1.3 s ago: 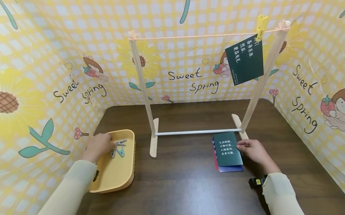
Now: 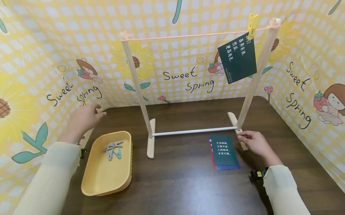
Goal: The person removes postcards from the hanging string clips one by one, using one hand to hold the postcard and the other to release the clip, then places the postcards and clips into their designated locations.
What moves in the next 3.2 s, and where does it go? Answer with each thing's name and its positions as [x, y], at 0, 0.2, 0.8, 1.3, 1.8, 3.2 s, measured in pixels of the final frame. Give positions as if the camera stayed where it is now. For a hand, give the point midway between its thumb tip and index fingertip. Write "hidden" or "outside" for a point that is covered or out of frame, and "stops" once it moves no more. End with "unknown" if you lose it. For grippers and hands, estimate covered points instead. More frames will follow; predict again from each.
left hand: [100, 110] [98, 98] [93, 50] [111, 29] [137, 21] [182, 15]
right hand: [231, 135] [232, 129] [237, 108] [242, 93] [246, 83] [249, 67]

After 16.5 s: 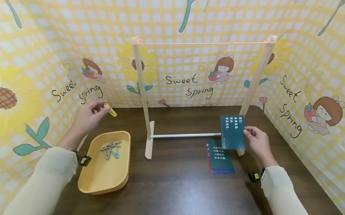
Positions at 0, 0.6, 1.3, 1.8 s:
yellow clothespin: [111, 110] [109, 129] [110, 150] [116, 156]
dark green postcard with white text: [233, 133] [231, 138] [230, 145] [229, 149]
left hand: [105, 105] [106, 123] [111, 144] [113, 153]
right hand: [237, 128] [236, 133] [233, 139] [231, 142]

